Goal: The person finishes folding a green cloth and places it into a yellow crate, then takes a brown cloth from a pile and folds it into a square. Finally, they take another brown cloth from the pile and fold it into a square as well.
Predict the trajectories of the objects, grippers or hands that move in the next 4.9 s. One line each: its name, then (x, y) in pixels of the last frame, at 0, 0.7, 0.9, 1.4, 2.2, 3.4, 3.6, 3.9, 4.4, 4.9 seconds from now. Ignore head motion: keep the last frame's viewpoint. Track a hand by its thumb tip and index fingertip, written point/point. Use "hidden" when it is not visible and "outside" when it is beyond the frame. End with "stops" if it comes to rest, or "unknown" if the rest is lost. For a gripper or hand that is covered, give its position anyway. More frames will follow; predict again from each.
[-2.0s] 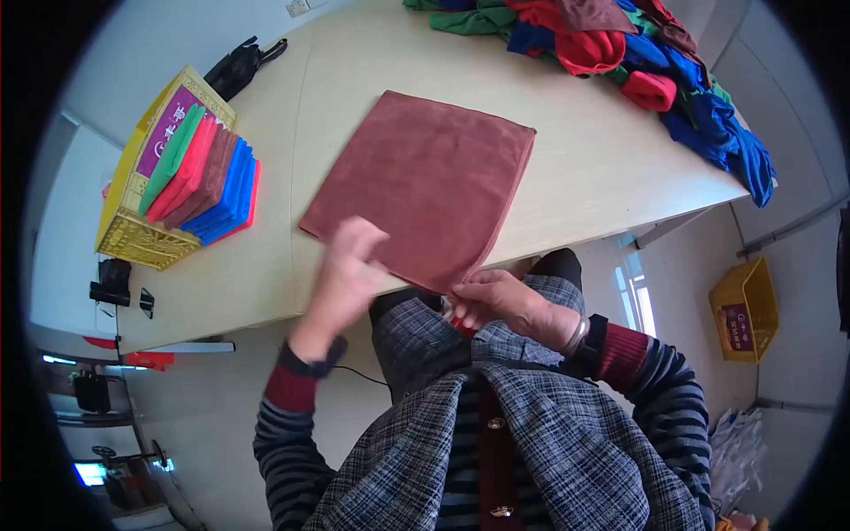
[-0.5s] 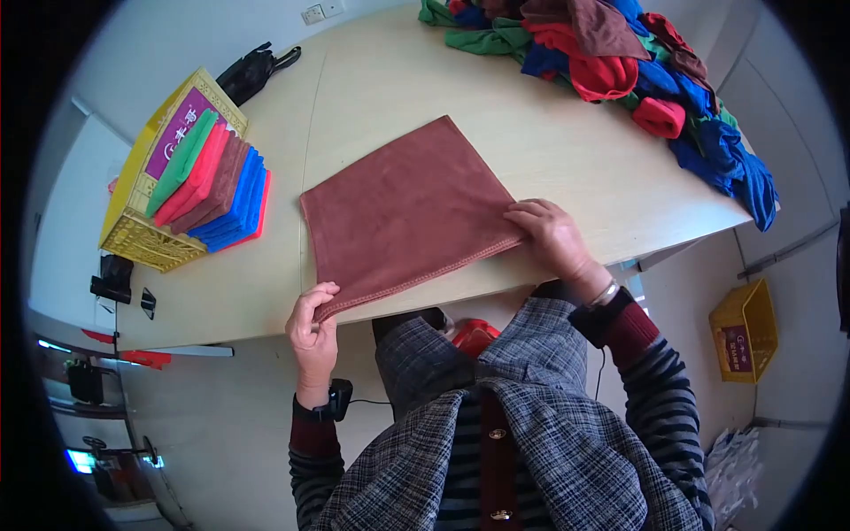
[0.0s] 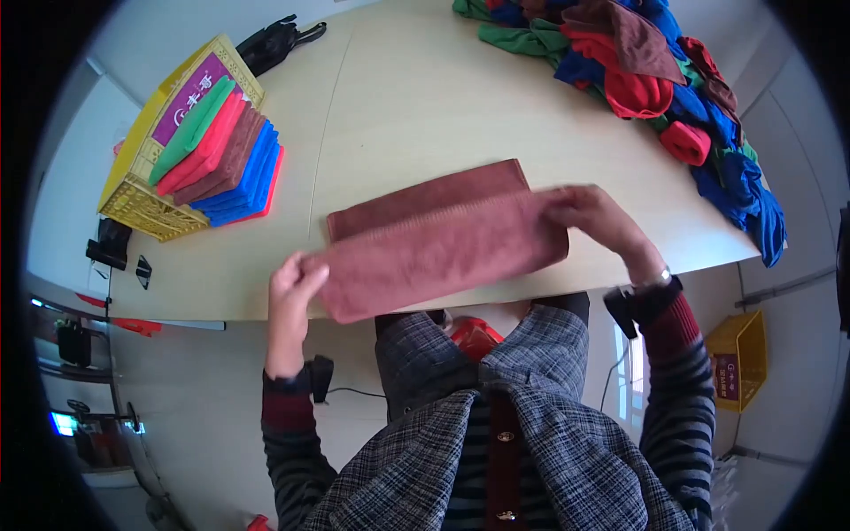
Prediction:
left hand: (324, 268)/(324, 260) (337, 234)/(334, 229) (336, 257)/(322, 242) (344, 266)/(321, 241) (346, 266)/(331, 244) (435, 273)/(428, 233) (429, 282)/(418, 239) (428, 272)/(416, 237) (407, 315)/(402, 304) (391, 280)/(384, 253)
right hand: (549, 221)/(538, 215) (509, 175)/(519, 170) (527, 206)/(533, 193) (543, 233)/(547, 214) (553, 247)/(558, 229) (471, 267)/(480, 223) (503, 261)/(516, 217) (502, 246)/(515, 205) (487, 249)/(495, 211) (471, 261)/(477, 219)

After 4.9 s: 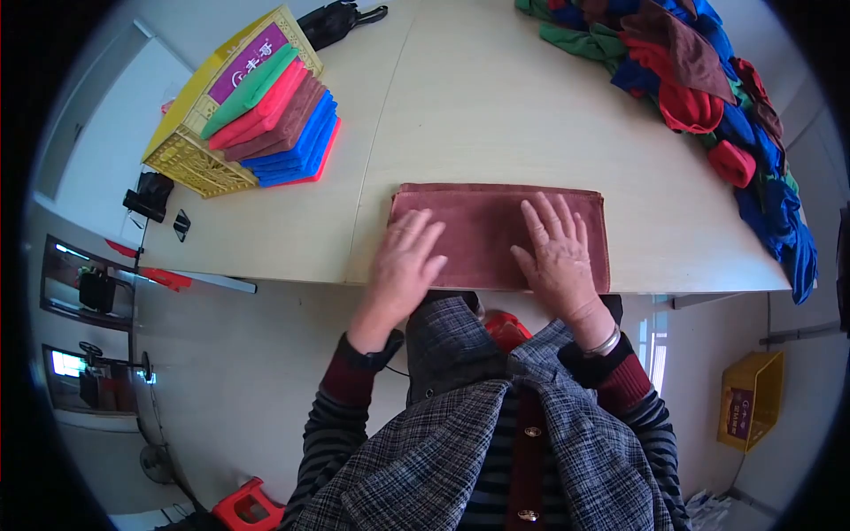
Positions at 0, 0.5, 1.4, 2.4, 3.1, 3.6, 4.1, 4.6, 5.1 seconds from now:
left hand: (437, 253)/(434, 226) (431, 253)/(424, 219) (457, 222)/(443, 188) (482, 260)/(485, 226) (504, 293)/(511, 277) (483, 288)/(487, 272) (490, 279)/(490, 265) (440, 263)/(436, 234) (440, 264)/(435, 228)
right hand: (518, 246)/(528, 205) (559, 246)/(570, 207) (534, 227)/(549, 188) (522, 239)/(528, 202) unknown

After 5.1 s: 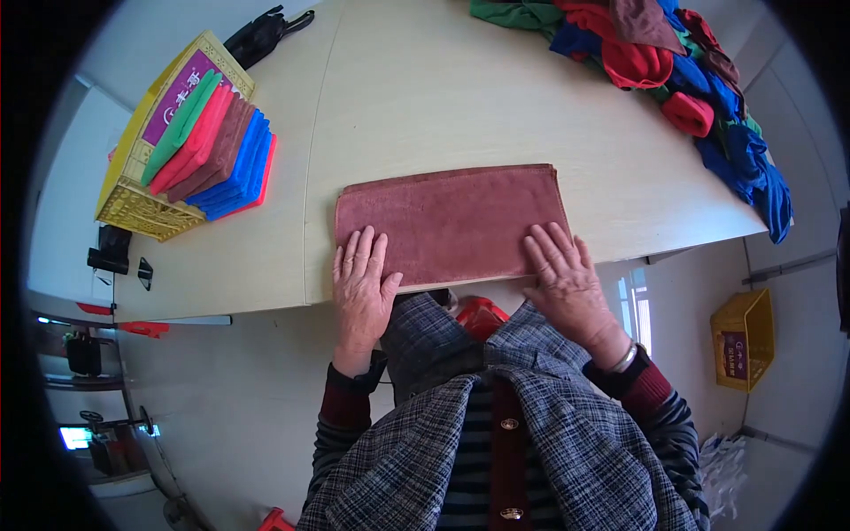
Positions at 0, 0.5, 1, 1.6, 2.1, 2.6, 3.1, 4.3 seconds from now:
brown cloth: (452, 226) (452, 226) (452, 226) (451, 231) (452, 238) (499, 211) (516, 221) (476, 237)
left hand: (393, 270)/(382, 234) (445, 245)/(438, 205) (364, 226)/(336, 213) (356, 232)/(356, 216) (366, 209)/(374, 191) (532, 181)/(517, 179) (514, 210)/(492, 187) (485, 307)/(482, 241)
right hand: (527, 290)/(527, 240) (478, 226)/(486, 181) (494, 218)/(506, 174) (454, 229)/(459, 187) (439, 228)/(439, 193) (507, 315)/(495, 285) (524, 318)/(518, 298) (509, 217)/(500, 183)

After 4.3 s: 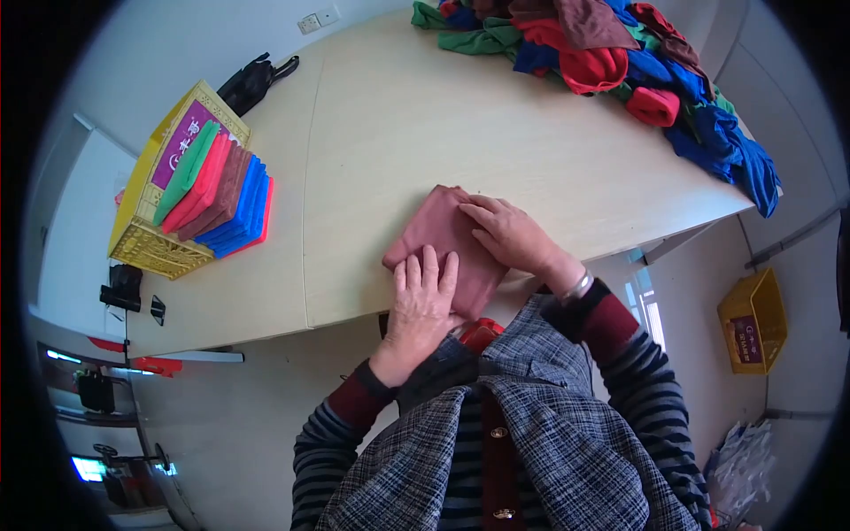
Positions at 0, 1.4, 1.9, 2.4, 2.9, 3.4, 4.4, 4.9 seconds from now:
brown cloth: (449, 252) (451, 225) stops
left hand: (465, 315)/(451, 254) (418, 196)/(412, 190) (416, 197)/(408, 190) (416, 194)/(409, 189) (420, 192)/(413, 186) (418, 191)/(410, 190) (461, 247)/(439, 206) (451, 238)/(426, 199)
right hand: (476, 230)/(465, 201) (441, 222)/(448, 181) (441, 222)/(448, 183) (441, 222)/(450, 183) (440, 221)/(454, 181) (440, 221)/(466, 175) (449, 218)/(471, 177) (481, 197)/(501, 162)

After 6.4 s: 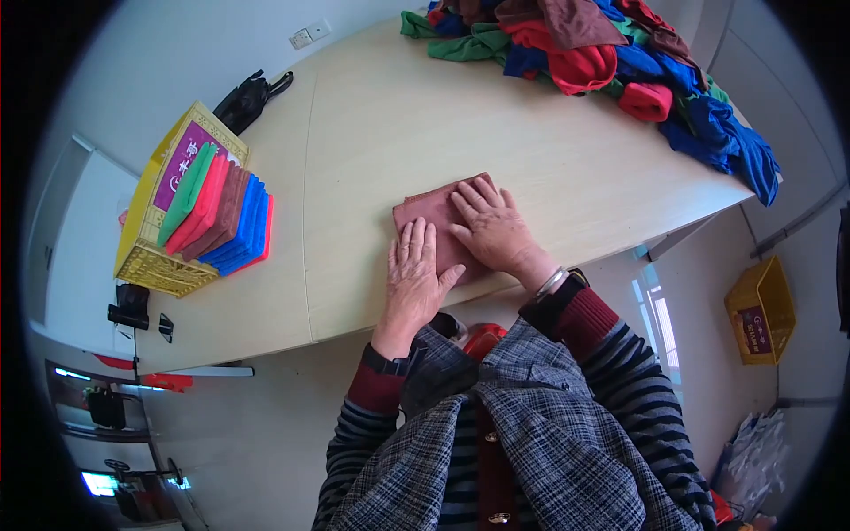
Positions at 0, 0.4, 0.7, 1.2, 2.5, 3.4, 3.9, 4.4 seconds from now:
left hand: (460, 266)/(428, 223) (466, 236)/(436, 195) (463, 241)/(440, 200) (420, 261)/(391, 231) (453, 261)/(422, 224) (450, 262)/(427, 221) unknown
right hand: (453, 228)/(459, 190) (469, 215)/(472, 181) (466, 222)/(468, 188) (468, 222)/(470, 189) (447, 231)/(441, 199) (447, 231)/(446, 197) unknown

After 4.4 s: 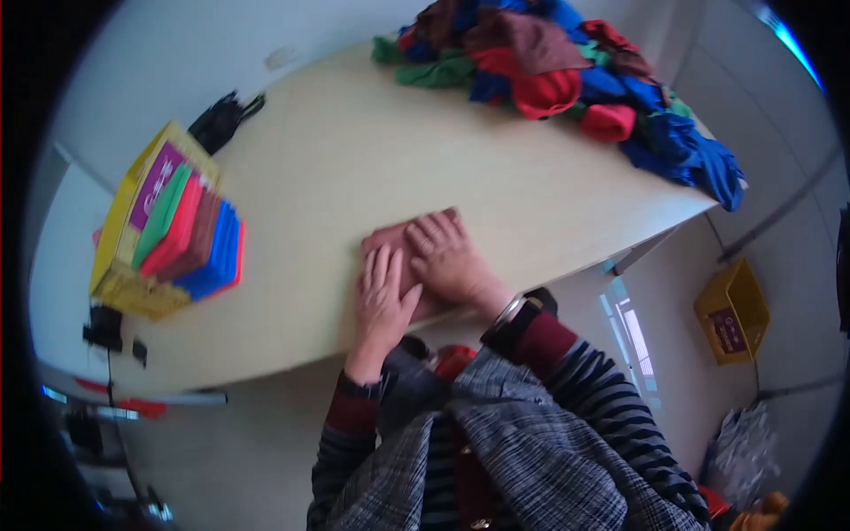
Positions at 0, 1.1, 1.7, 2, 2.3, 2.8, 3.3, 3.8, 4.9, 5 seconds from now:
left hand: (419, 289)/(397, 250) (407, 295)/(385, 263) (421, 309)/(399, 271) (419, 310)/(398, 273) (445, 276)/(425, 237) (395, 273)/(367, 247) (473, 261)/(472, 226) (399, 239)/(382, 210) (494, 317)/(478, 267) (486, 316)/(467, 268)
right hand: (416, 260)/(415, 226) (426, 262)/(424, 226) (432, 251)/(428, 217) (426, 266)/(419, 233) (440, 265)/(445, 228) (453, 278)/(455, 240) (461, 326)/(445, 302) (460, 329)/(444, 302) (461, 228)/(445, 229) (462, 226)/(448, 228)

